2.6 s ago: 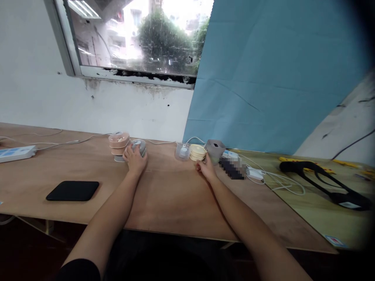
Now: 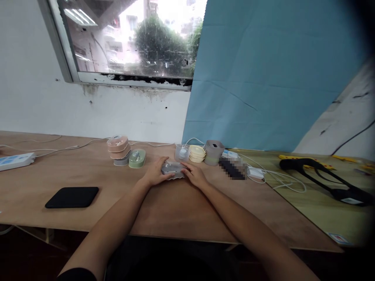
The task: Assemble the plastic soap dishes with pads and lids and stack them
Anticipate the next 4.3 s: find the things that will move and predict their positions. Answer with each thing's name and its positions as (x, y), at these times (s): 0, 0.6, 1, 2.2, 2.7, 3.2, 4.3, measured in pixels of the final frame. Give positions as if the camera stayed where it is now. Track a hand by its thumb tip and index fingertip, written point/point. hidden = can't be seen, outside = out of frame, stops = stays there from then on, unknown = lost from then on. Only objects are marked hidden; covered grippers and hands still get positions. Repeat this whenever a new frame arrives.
gray soap dish shell: (173, 171) (169, 181) (169, 181) (170, 180) (170, 180) (171, 180) (168, 160)
clear plastic lid: (172, 166) (170, 159) (167, 160) (182, 152) stops
left hand: (173, 175)/(170, 158) (160, 158)/(162, 158) unknown
right hand: (182, 169)/(180, 162) (184, 169)/(183, 156) (176, 167)/(173, 165) (189, 155)/(190, 149) (189, 156)/(190, 149) (188, 157)/(190, 151) (176, 165)/(175, 171)

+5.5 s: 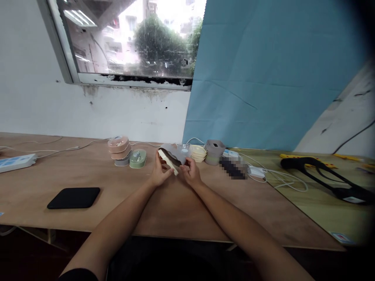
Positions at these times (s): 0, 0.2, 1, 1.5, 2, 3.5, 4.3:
gray soap dish shell: (174, 154) (195, 139) (217, 137) (216, 142) stops
cream soap dish tray: (168, 162) (168, 162) (172, 165) (172, 165) (172, 165) (201, 150) (200, 150)
left hand: (173, 169)/(158, 149) (174, 171)/(158, 150) (177, 175)/(163, 151) (176, 176)/(163, 152) (176, 176)/(163, 152) (170, 165)/(166, 154) (171, 166)/(169, 157)
right hand: (182, 165)/(185, 158) (199, 154)/(204, 148) (229, 138)/(225, 143) (224, 136)/(223, 140) (224, 138)/(225, 141) (209, 151)/(208, 156) (207, 153)/(206, 155)

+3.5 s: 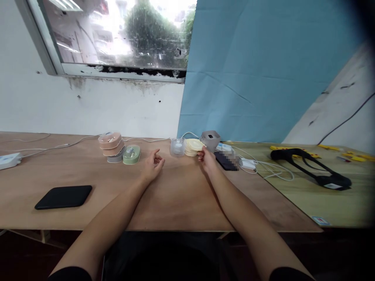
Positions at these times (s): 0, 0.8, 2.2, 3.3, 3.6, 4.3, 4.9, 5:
green soap dish shell: (131, 155) (131, 155) (134, 152) (158, 159) (164, 161) stops
clear plastic lid: (131, 151) (131, 151) (133, 149) (157, 157) (163, 159) (162, 147) (178, 137) (177, 142)
left hand: (163, 160)/(159, 149) (164, 161)/(162, 153) (141, 155)/(135, 150) (161, 165)/(153, 154) (165, 166)/(160, 154) (159, 153)/(158, 150) (164, 159)/(163, 154) (165, 161)/(163, 156)
right hand: (202, 145)/(201, 151) (200, 148)/(199, 150) (192, 154)/(197, 147) (175, 165)/(173, 159) (176, 164)/(173, 158) (169, 167)/(168, 158) (181, 148)/(178, 145) (183, 145)/(180, 142)

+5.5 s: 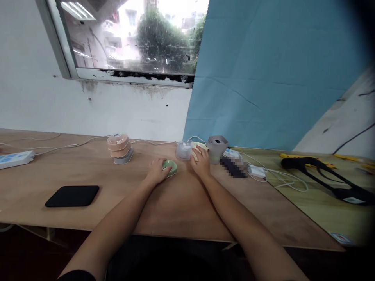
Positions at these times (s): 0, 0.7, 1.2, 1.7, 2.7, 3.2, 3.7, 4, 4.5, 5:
green soap dish shell: (171, 168) (170, 168) (171, 168) (170, 168) (169, 159) (165, 156) stops
cream soap dish tray: hidden hidden hidden hidden (173, 160) (171, 156) (201, 129) (196, 144) (196, 143) (200, 145)
left hand: (171, 167)/(166, 161) (173, 173)/(165, 164) (173, 173)/(166, 164) (173, 173)/(166, 164) (167, 160)/(163, 154) (165, 158)/(161, 151) (165, 160)/(158, 152) (167, 163)/(160, 152) (168, 162)/(161, 152) (160, 156)/(164, 154)
right hand: (191, 157)/(190, 150) (186, 161)/(187, 149) (189, 151)/(188, 145) (186, 148)/(185, 149) (170, 177)/(171, 172) (176, 169)/(174, 170) (204, 140)/(203, 140) (198, 144)/(200, 144) (198, 143)/(198, 141) (171, 176)/(169, 172)

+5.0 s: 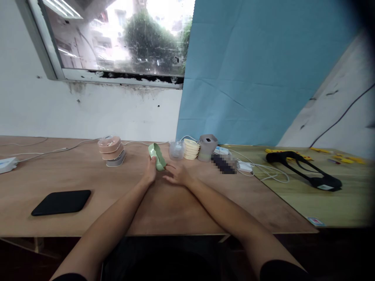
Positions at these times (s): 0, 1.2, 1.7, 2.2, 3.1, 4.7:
green soap dish shell: (156, 156) (208, 135) (205, 137) (209, 136) stops
pink soap dish shell: (109, 144) (109, 144) (109, 144) (109, 144) (143, 148) (165, 169)
clear plastic lid: (109, 140) (109, 140) (109, 140) (109, 140) (143, 143) (177, 147)
left hand: (153, 156)/(157, 154) (162, 162)/(159, 154) (165, 165)/(161, 154) (126, 150)/(112, 143) (145, 156)/(131, 144) (163, 178)/(161, 164)
right hand: (164, 175)/(162, 171) (214, 139)/(209, 137) (206, 141)/(202, 139) (168, 176)/(166, 176) (173, 171)/(170, 161) (185, 145)/(187, 142)

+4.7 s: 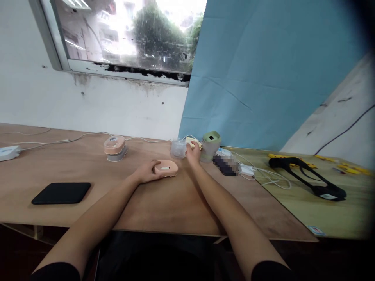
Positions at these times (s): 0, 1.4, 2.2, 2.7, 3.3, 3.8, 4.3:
pink soap dish shell: (166, 168) (158, 158) (161, 156) (174, 160) (190, 167) stops
left hand: (163, 176)/(162, 162) (161, 165)/(147, 148) unknown
right hand: (187, 145)/(189, 141) (161, 169)/(161, 159) (167, 161)/(164, 164) (181, 154)/(175, 159) (193, 158)/(193, 159) (166, 172)/(162, 165) (164, 174)/(159, 166)

